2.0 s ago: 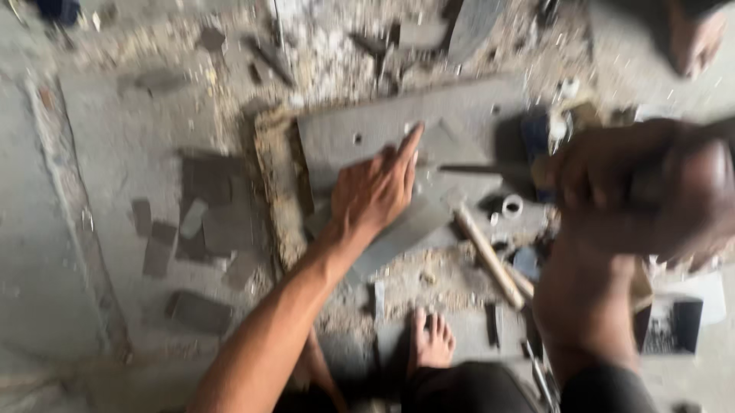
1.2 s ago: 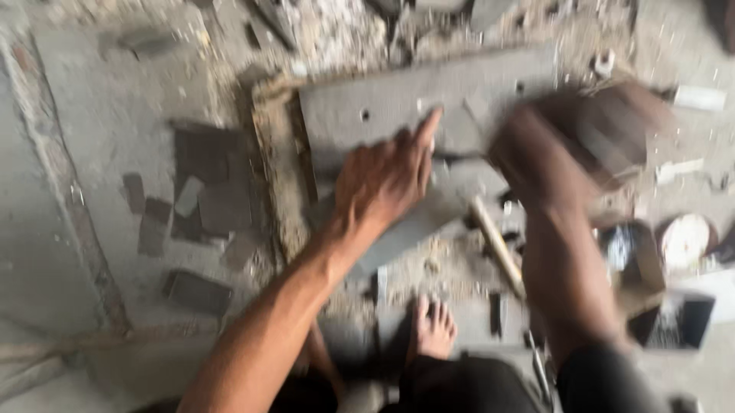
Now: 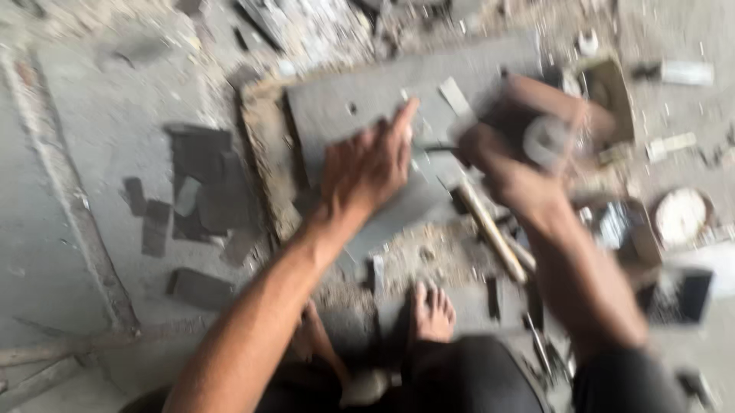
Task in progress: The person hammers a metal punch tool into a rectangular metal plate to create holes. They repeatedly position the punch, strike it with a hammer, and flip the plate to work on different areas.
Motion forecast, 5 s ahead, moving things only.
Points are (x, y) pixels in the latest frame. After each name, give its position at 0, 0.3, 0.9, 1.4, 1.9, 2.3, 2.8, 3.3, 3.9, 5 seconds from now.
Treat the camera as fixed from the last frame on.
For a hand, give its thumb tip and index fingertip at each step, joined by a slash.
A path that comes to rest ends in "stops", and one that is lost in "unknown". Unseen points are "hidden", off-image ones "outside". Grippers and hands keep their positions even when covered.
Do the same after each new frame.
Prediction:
rectangular sheet metal plate: (408, 195) (411, 218) (399, 151) (238, 191) (301, 204) (374, 179) stops
wooden-handled pointed tool: (471, 146) (469, 156) (497, 276) (495, 304) (494, 334) stops
rectangular steel block: hidden hidden hidden (387, 146) (417, 79) (466, 64) stops
ball-peen hammer: (485, 225) (485, 225) (485, 225) (485, 225) (485, 225) (469, 226) (464, 223) (470, 227) stops
clear plastic bag: (614, 226) (614, 226) (614, 226) (614, 226) (614, 226) (614, 226) (614, 226) (614, 226) (639, 268) outside
small black lock: hidden hidden hidden hidden hidden hidden hidden hidden (626, 257) (411, 189)
left hand: (400, 129)/(407, 97) (415, 151)/(420, 111) (376, 103)/(360, 112) (201, 146)/(221, 160) (276, 169)/(279, 180) (329, 167)/(306, 144) (382, 206)/(353, 134) (379, 186)/(375, 143) (482, 241)/(488, 210) (395, 212)/(425, 203)
right hand: (543, 166)/(546, 187) (448, 156)/(457, 166) (484, 269)/(500, 252) (377, 173)/(417, 141) (430, 109)/(461, 91) (474, 245)/(493, 229) (464, 254)/(480, 239) (601, 252)/(617, 252) (638, 275)/(654, 270) (426, 238)/(431, 226)

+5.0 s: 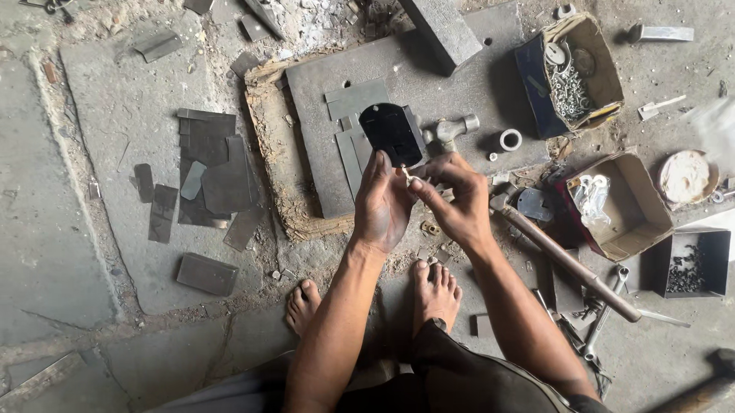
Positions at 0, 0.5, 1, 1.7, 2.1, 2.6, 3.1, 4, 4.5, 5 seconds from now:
ball-peen hammer: (450, 138) (450, 138) (450, 138) (456, 185) (482, 183) (459, 188) (474, 168) (496, 173) stops
small black lock: (390, 134) (361, 146) (386, 172) (391, 201) hidden hidden hidden (411, 176) (429, 172) (426, 168)
short white string: (405, 174) (419, 153) (424, 156) (429, 160) (423, 153) (410, 153) (425, 191) (412, 179) (403, 172) (387, 164)
left hand: (377, 155)/(406, 150) (370, 157)/(360, 140) (375, 198)/(368, 143) (409, 158)/(406, 162) (393, 160)/(394, 166) (396, 159)/(395, 163) (409, 186)/(406, 191) (387, 161)/(395, 159) (402, 177)/(403, 178) (390, 174)/(392, 169)
right hand: (413, 188)/(417, 178) (446, 153)/(451, 152) (426, 152)/(422, 145) (454, 198)/(476, 174) (486, 229)/(492, 206) (468, 231)/(481, 203) (454, 211)/(471, 178) (420, 178)/(420, 178) (443, 163)/(440, 170) (440, 161)/(439, 173)

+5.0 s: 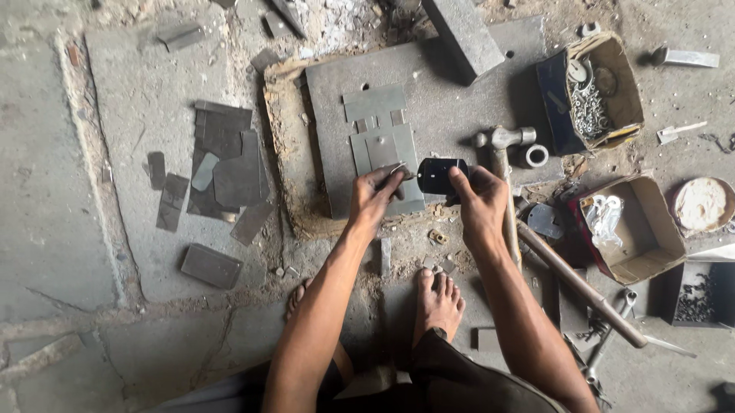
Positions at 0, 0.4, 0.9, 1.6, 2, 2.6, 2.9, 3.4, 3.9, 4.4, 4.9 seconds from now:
small black lock: (441, 176) (433, 174) (432, 170) (458, 152) (465, 162) (456, 161) stops
small silver keys: (400, 189) (391, 184) (384, 174) (387, 200) (372, 189) (385, 198) (380, 193) (404, 188) (399, 186) (397, 183) (401, 188)
short white string: (401, 168) hidden hidden (412, 173) (394, 183) (405, 196) (413, 184) (426, 164) (434, 159) (442, 154) hidden
left hand: (403, 178)/(406, 173) (386, 166)/(392, 158) (377, 164)/(383, 162) (393, 178)/(395, 162) (372, 161)/(373, 140) (389, 168)/(389, 152) (376, 168)/(380, 160) (394, 189)/(398, 156) (394, 183)/(402, 181) (394, 191)/(392, 173) (399, 197)/(392, 162)
right hand: (454, 169)/(453, 180) (444, 173)/(442, 175) (454, 162)/(448, 170) (474, 139)/(472, 142) (451, 167)/(451, 138) (402, 201)/(404, 197) (442, 166)/(439, 166) (414, 180)/(412, 183) (407, 186)/(407, 185) (426, 168)/(424, 170) (415, 199)/(406, 203)

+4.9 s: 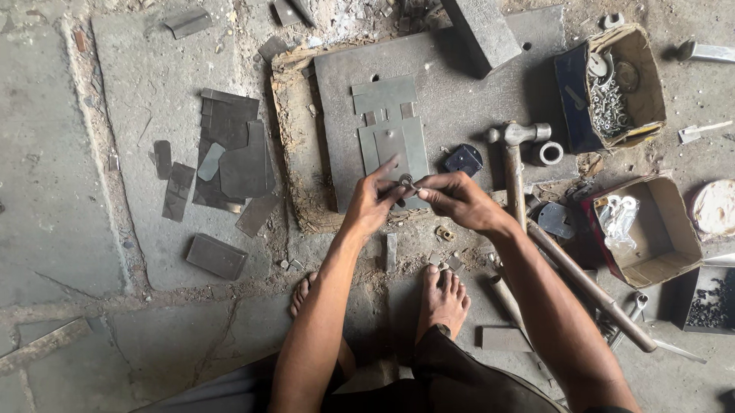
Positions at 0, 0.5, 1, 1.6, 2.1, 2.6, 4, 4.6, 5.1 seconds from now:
small silver keys: (407, 184) (419, 188) (415, 192) (408, 195) (407, 202) (402, 191) (410, 192) (418, 205) (418, 208)
left hand: (404, 193)/(399, 157) (411, 200)/(420, 181) (420, 202)/(419, 184) (411, 195)/(413, 188) (408, 199)/(411, 191) (403, 194)/(411, 166) (405, 196)/(406, 153) (415, 200)/(424, 182) (409, 210)/(410, 209)
right hand: (420, 196)/(411, 200) (427, 191)/(425, 197) (423, 184)/(422, 187) (448, 194)/(445, 170) (416, 204)/(417, 193) (437, 190)/(441, 180) (416, 194)/(424, 189) (427, 201)/(428, 197) (429, 208)/(429, 203)

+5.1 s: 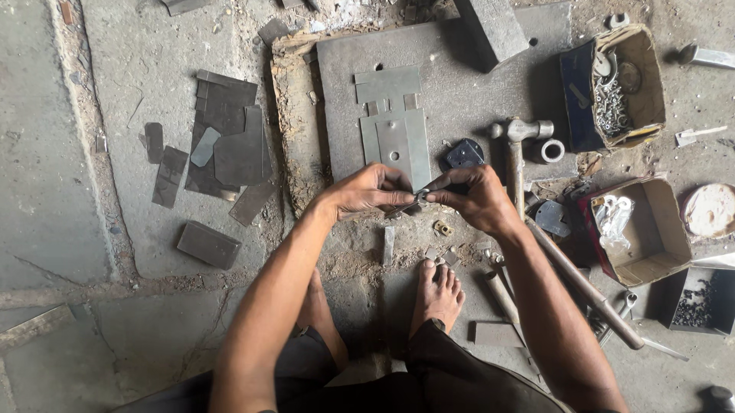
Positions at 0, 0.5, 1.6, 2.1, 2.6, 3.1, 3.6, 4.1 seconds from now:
small silver keys: (418, 200) (387, 156) (380, 120) (401, 119) (444, 135) (435, 146) (428, 156) hidden
left hand: (410, 202)/(411, 201) (362, 162)/(359, 161) (346, 111)/(342, 116) (344, 86)/(337, 101) (436, 121)/(440, 132) (429, 138)/(419, 138) (433, 140)/(434, 149) (428, 127)/(431, 131)
right hand: (429, 200)/(430, 195) (437, 171)/(435, 165) (459, 132)/(459, 127) (489, 102)/(494, 96) (454, 112)/(454, 113) (438, 156)/(444, 138) (447, 145)/(447, 134) (443, 152)/(447, 141)

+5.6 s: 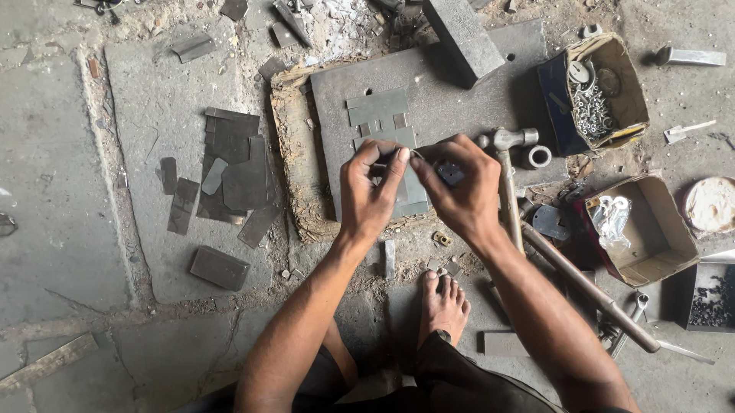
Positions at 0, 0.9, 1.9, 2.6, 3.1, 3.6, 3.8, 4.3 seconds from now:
small black lock: (449, 171) (449, 171) (438, 176) (434, 182) (425, 178) (406, 187) (417, 189) (412, 194)
small silver keys: hidden (434, 188) (445, 205) (438, 212) (435, 219) (420, 218) (438, 230) (429, 228)
left hand: (405, 152)/(407, 160) (415, 175)/(425, 177) (416, 194)/(427, 164) (424, 212)/(432, 183) (423, 197)/(429, 183) (384, 195)/(415, 184) (397, 202)/(419, 187) (399, 177)/(409, 187)
right hand: (416, 162)/(422, 154) (463, 191)/(465, 189) (453, 211)/(450, 223) (444, 212)/(443, 221) (436, 216)/(430, 237) (428, 219)/(439, 240) (434, 222)/(429, 235) (442, 238)/(448, 234)

